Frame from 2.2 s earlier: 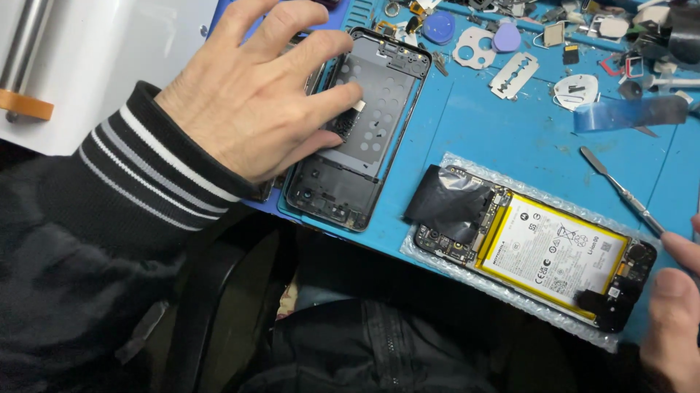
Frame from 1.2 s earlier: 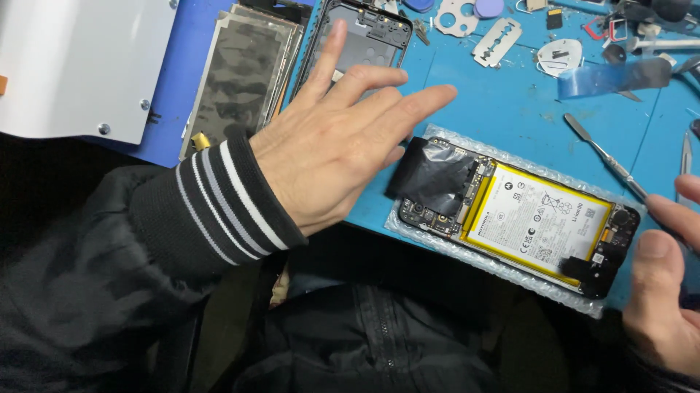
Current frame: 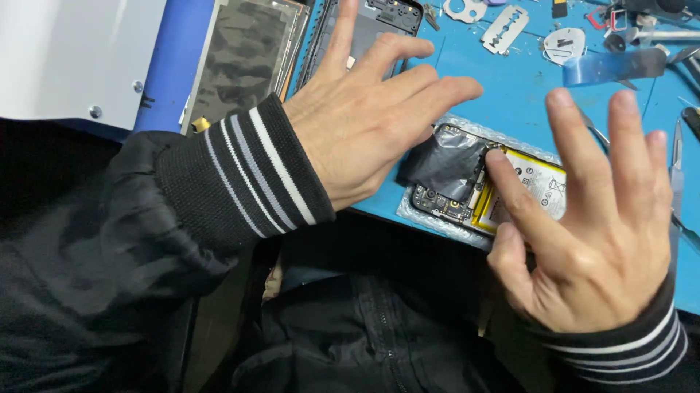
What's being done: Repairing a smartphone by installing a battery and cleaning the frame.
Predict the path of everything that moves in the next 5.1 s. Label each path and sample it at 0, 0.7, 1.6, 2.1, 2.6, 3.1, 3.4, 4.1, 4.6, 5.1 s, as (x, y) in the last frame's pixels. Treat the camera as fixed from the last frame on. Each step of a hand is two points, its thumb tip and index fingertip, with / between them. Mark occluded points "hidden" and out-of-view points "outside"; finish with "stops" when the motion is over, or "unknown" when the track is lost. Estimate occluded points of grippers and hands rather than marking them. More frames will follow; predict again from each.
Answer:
black graphite film sheet: (443, 163) (443, 163) (444, 170) (473, 184) (459, 172) (459, 168) (468, 166) (527, 181) (508, 183) (529, 201)
left hand: (415, 121)/(466, 83) (405, 123)/(465, 91) (403, 131)/(460, 108) (475, 159)/(502, 111) (423, 185)/(459, 80) (451, 185)/(477, 104) (441, 184)/(498, 103) (452, 189)/(504, 124) (483, 324)/(475, 188) (494, 333)/(496, 188)
right hand: (510, 219)/(494, 151) (485, 264)/(472, 197) (591, 258)/(636, 199) (611, 253)/(666, 201) (610, 253)/(659, 200) (609, 248)/(655, 201) (609, 248)/(653, 199) (612, 241)/(658, 193) (608, 242)/(654, 197) (608, 242)/(651, 198)

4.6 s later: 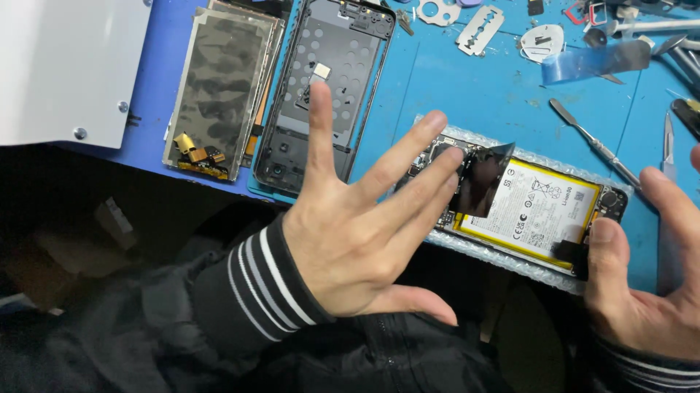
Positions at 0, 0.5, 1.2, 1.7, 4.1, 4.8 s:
black graphite film sheet: (481, 181) (509, 197) (510, 198) (508, 201) (479, 229) (479, 229)
left hand: (462, 326)/(459, 182) (482, 330)/(481, 180) (530, 320)/(507, 180) (529, 318)/(511, 182) (290, 184)/(287, 172) (289, 134)/(264, 131)
right hand: (606, 228)/(653, 179) (606, 227)/(650, 180) (614, 236)/(655, 186) (621, 233)/(665, 190) (650, 250)/(657, 241) (608, 258)/(617, 224)

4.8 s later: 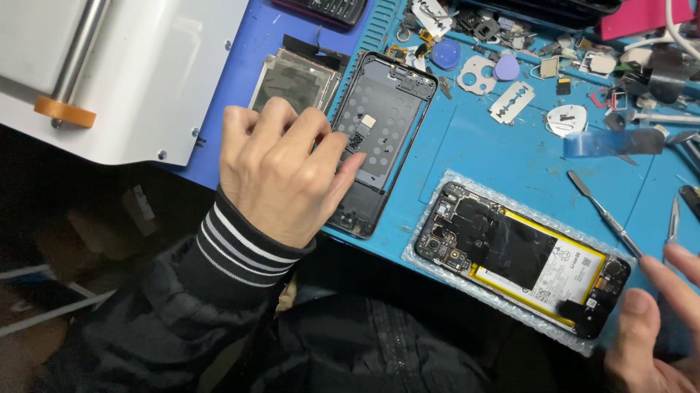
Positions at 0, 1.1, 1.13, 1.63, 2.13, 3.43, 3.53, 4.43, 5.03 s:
black phone mid-frame: (374, 144) (374, 144) (374, 144) (374, 144) (374, 144) (369, 164) stops
SIM card tray: (358, 139) (369, 109) (370, 109) (371, 121) (369, 138) stops
left hand: (356, 147)/(336, 142) (342, 107)/(337, 115) (345, 104)/(338, 113) (350, 105)/(341, 109) (261, 165)/(248, 170) (312, 205)/(334, 171) (310, 201)/(334, 178) (301, 252)/(340, 162) (295, 211)/(367, 147)

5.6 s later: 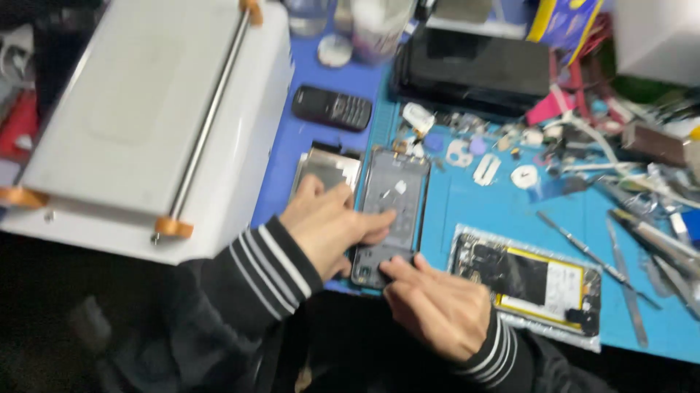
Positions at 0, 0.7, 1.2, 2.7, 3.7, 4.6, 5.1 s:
left hand: (342, 264)/(394, 209) (343, 269)/(393, 222) (339, 277)/(385, 235) (363, 246)/(359, 251) (363, 244)/(354, 251) (363, 250)/(357, 247) (377, 238)/(370, 236)
right hand: (394, 286)/(401, 278) (384, 291)/(393, 279) (379, 299)/(383, 273) (383, 307)/(391, 296) (385, 305)/(388, 283) (397, 304)/(396, 281) (401, 303)/(402, 281)

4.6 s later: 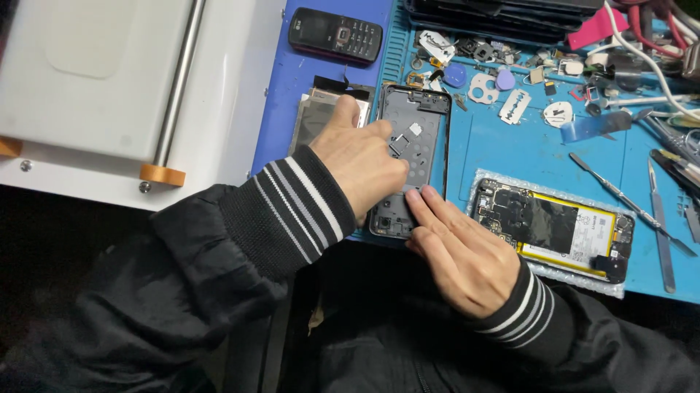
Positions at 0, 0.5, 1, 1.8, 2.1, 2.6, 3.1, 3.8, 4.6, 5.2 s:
black phone mid-frame: (409, 164) (420, 159) (431, 165) (432, 174) (426, 187) (421, 192) (417, 195) (409, 200) (479, 183) (464, 182)
left hand: (381, 185)/(374, 182) (397, 173)/(389, 171) (383, 194)/(397, 160) (381, 177)/(399, 152) (378, 175)/(401, 146) (395, 175)/(395, 156) (368, 185)/(383, 176) (386, 143)/(376, 153) (367, 141)/(377, 142) (410, 173)/(395, 86)
right hand: (418, 241)/(418, 217) (422, 240)/(425, 217) (434, 248)/(440, 225) (426, 258)/(434, 240) (426, 267)/(432, 258) (422, 278)/(428, 264) (419, 278)/(429, 266) (418, 284)/(431, 274) (486, 289)/(510, 284) (484, 292)/(509, 281)

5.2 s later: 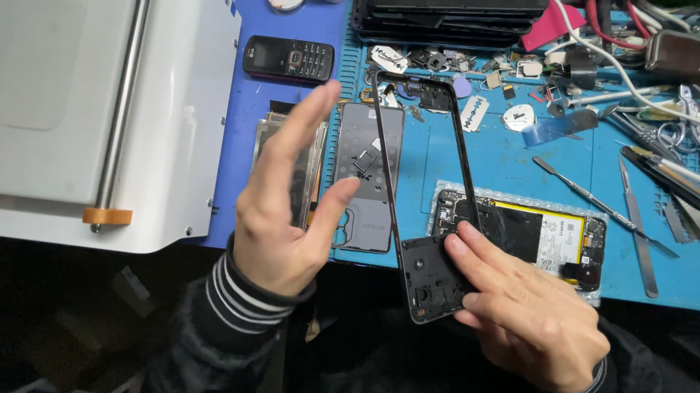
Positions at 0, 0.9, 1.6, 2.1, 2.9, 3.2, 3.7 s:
black phone mid-frame: (427, 196) (431, 267) (444, 261) (421, 249) (418, 287) (408, 339) outside
small cleaning brush: hidden hidden hidden hidden (697, 40) (680, 125) (546, 295)
left hand: (372, 191)/(342, 109) (389, 185)/(457, 159) (399, 183)/(460, 159) (385, 176)/(454, 154) (372, 210)/(450, 185) (363, 254)/(436, 222) (351, 326)/(394, 271)
right hand: (455, 307)/(477, 295) (689, 346)/outside outside (672, 107)/(690, 73) outside (674, 150)/(697, 112) (546, 319)/(552, 289)

